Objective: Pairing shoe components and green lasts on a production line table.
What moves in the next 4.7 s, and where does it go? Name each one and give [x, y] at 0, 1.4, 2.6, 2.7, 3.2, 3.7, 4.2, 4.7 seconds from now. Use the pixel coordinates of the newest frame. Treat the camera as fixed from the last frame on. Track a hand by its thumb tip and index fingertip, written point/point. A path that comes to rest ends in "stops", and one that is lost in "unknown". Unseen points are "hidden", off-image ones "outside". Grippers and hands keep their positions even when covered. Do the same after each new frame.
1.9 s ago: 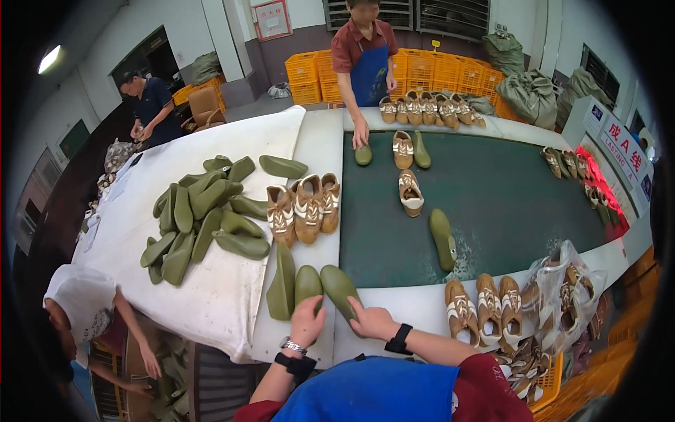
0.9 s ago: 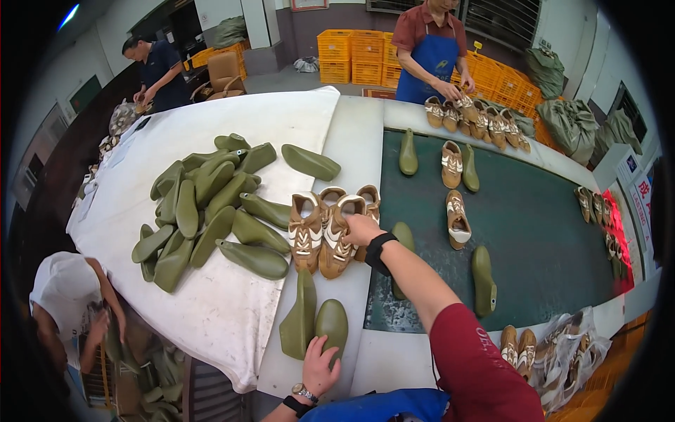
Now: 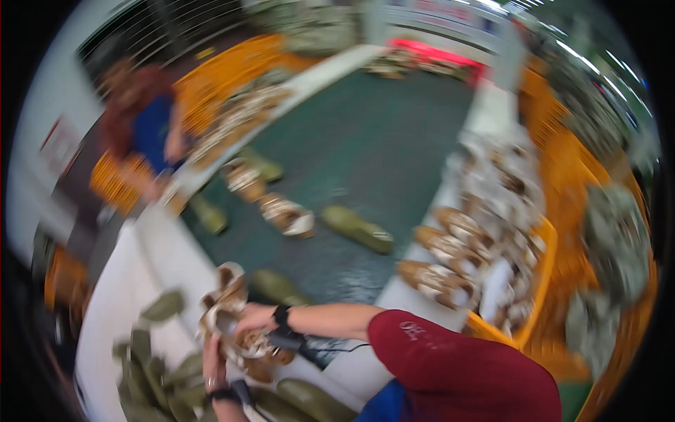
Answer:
bunch of brown shoe uppers: [241, 327] [382, 342] [436, 303] [430, 302] [431, 296] [439, 288] stops
brown and white shoe upper: hidden hidden [454, 324] [451, 323] [452, 318] [469, 304] [490, 337] [485, 358]
left hand: [213, 335]/[218, 329] [385, 384]/[376, 361] [424, 334]/[443, 318] [420, 333]/[435, 312] [416, 320]/[425, 299] [427, 337]/[412, 313] [438, 349]/[441, 347] [414, 353]/[410, 351]
right hand: [232, 332]/[234, 327] [403, 324]/[399, 316] [486, 295]/[480, 285] [471, 306]/[466, 291] [459, 302]/[457, 290] [456, 330]/[457, 301] [463, 337]/[465, 331] [459, 359]/[454, 370]

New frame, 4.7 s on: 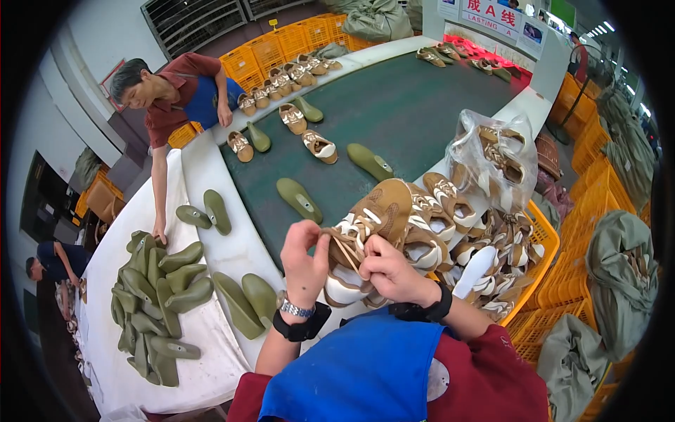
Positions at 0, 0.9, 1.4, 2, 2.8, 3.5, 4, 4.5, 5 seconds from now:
green shoe last: [260, 299] [260, 299] [260, 299] [260, 299] [260, 296] [258, 287] [255, 285] [276, 279] [260, 280]
green shoe last: [237, 305] [237, 305] [222, 292] [240, 303] [234, 289] [238, 297] [233, 296] [238, 293] [243, 290]
brown and white shoe upper: [364, 237] [294, 238] [280, 226] [250, 182] [270, 173] stops
left hand: [325, 234]/[318, 226] [297, 257]/[296, 239] [262, 316]/[239, 298] [276, 333]/[244, 319] [258, 312]/[241, 298] [275, 313]/[254, 300] [258, 314]/[240, 301] [272, 309]/[252, 297] [276, 306]/[252, 299]
right hand: [372, 270]/[360, 273] [334, 296]/[328, 272] [288, 229]/[289, 220] [272, 213]/[265, 206] [282, 331]/[270, 306] [290, 328]/[271, 307] [275, 331]/[261, 320] [278, 326]/[274, 313] [289, 320]/[274, 301]

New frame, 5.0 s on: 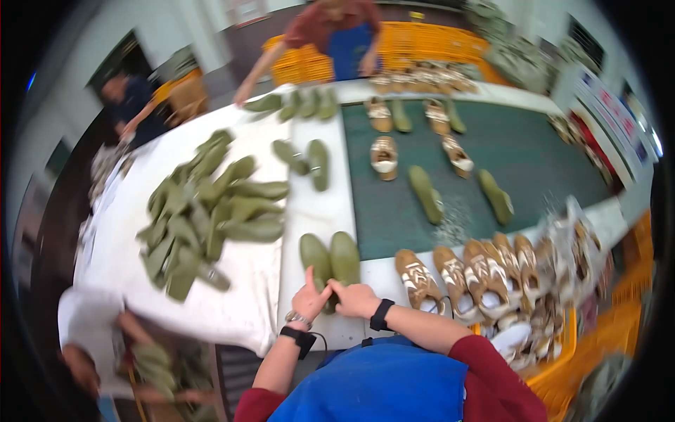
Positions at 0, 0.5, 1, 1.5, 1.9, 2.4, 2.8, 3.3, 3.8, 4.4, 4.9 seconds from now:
green shoe last: [315, 260] [310, 272] [309, 270] [319, 276] stops
brown and white shoe upper: [419, 282] [419, 282] [419, 282] [412, 285] [415, 283] [402, 274] [400, 273] [401, 270] [395, 298] [392, 275] [383, 274]
left hand: [331, 286]/[309, 268] [321, 309]/[293, 284] [339, 278]/[323, 245] [317, 307]/[304, 282] [386, 299]/[387, 274] [385, 281]/[383, 267] [378, 283]/[380, 263] [375, 289]/[393, 277] [379, 300]/[386, 294] [334, 331]/[334, 313] [317, 350]/[315, 333]
right hand: [338, 306]/[331, 281] [326, 308]/[323, 291] [319, 311]/[310, 283] [394, 297]/[395, 294] [418, 280]/[419, 272] [408, 282]/[413, 273] [399, 293]/[397, 290] [402, 286]/[405, 272] [412, 298]/[413, 283] [393, 301]/[400, 284] [389, 313]/[387, 298]

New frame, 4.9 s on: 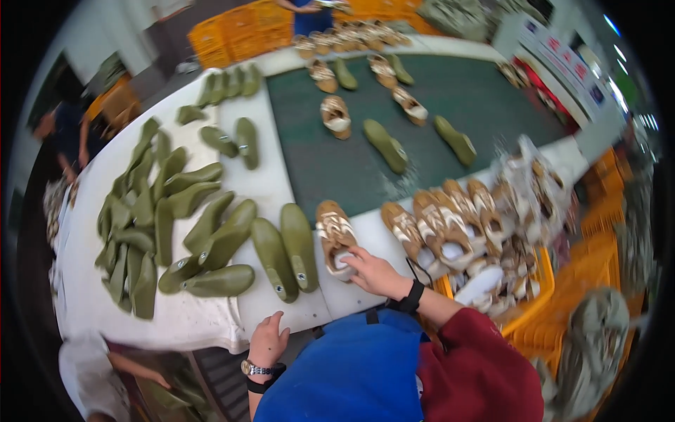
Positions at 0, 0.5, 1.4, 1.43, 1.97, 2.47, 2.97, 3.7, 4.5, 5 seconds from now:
green shoe last: [247, 142] [247, 142] [247, 142] [247, 142] [247, 142] [247, 142] [247, 142] [247, 142] [245, 134] [278, 136]
left hand: [288, 331]/[281, 313] [266, 325]/[274, 311] [266, 338]/[260, 327] [266, 338]/[260, 327] [264, 336]/[266, 320] [265, 315]/[259, 305] [282, 303]/[275, 293] [304, 295]/[285, 269] [302, 318]/[281, 300] [298, 312]/[279, 300]
right hand: [352, 279]/[346, 264] [390, 392]/[392, 382] [391, 363]/[391, 352] [388, 359]/[389, 348] [396, 346]/[404, 337] [399, 346]/[401, 340] [424, 312]/[423, 301] [347, 282]/[345, 268] [241, 153]/[244, 141] [284, 154]/[280, 135]

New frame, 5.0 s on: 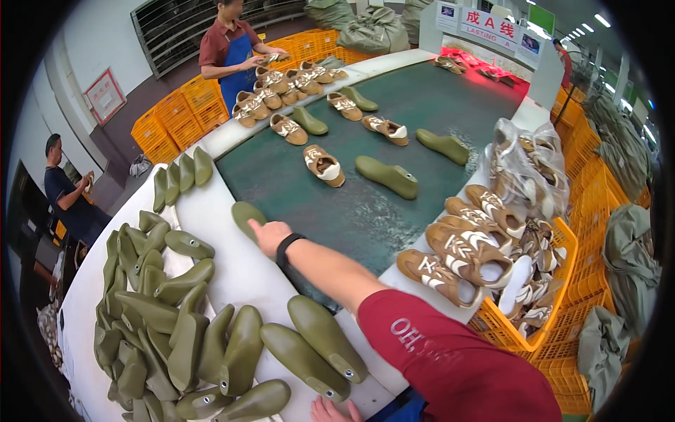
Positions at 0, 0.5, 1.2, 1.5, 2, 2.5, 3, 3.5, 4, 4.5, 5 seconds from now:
green shoe last: [251, 222] [305, 234] [292, 255] outside outside hidden outside outside outside outside outside
left hand: [351, 401]/[325, 398] [349, 397]/[328, 393] [347, 396]/[328, 392] outside/[301, 408] outside outside outside outside outside outside [277, 419]/[252, 414]
right hand: [265, 240]/[252, 220] [331, 267]/[322, 236] [303, 231]/[315, 241] outside/[318, 401] outside outside outside outside outside outside/[311, 419] outside/[327, 421]

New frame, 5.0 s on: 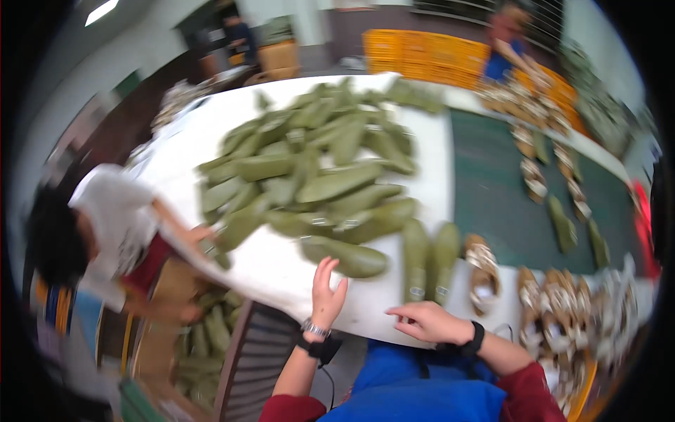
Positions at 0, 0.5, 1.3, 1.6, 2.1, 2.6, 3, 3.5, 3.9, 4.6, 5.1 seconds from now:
green shoe last: [443, 261] [451, 253] [495, 227] [513, 202] [508, 204] [517, 208] stops
green shoe last: [415, 260] [423, 247] [418, 253] [423, 253] [424, 255] [438, 256] [438, 256] [438, 256] [423, 255] [425, 256] [448, 249]
brown and white shoe upper: [481, 273] [481, 273] [481, 273] [481, 273] [481, 273] [489, 289] [482, 296] [499, 245] [491, 170] [496, 177] [496, 177]
green shoe last: [374, 222] [374, 222] [374, 222] [374, 222] [374, 222] [374, 222] [374, 222] [374, 222] [374, 222] [374, 222] [418, 226]
left hand: [346, 282]/[336, 261] [421, 273]/[421, 258] [418, 279]/[421, 267] [418, 283]/[422, 272] [416, 281]/[420, 271] [470, 299]/[476, 280] [467, 294]/[468, 284] [458, 277]/[457, 250] [414, 285]/[418, 273] [380, 257]/[384, 240] [427, 259]/[410, 258]
right hand: [398, 326]/[388, 312] [426, 299]/[431, 276] [523, 226]/[525, 224] [516, 221]/[515, 213] [517, 234]/[510, 226] [475, 332]/[473, 317] [490, 306]/[494, 294] [472, 289]/[481, 278] [485, 192]/[485, 185] [411, 278]/[417, 262] [433, 272]/[437, 252]

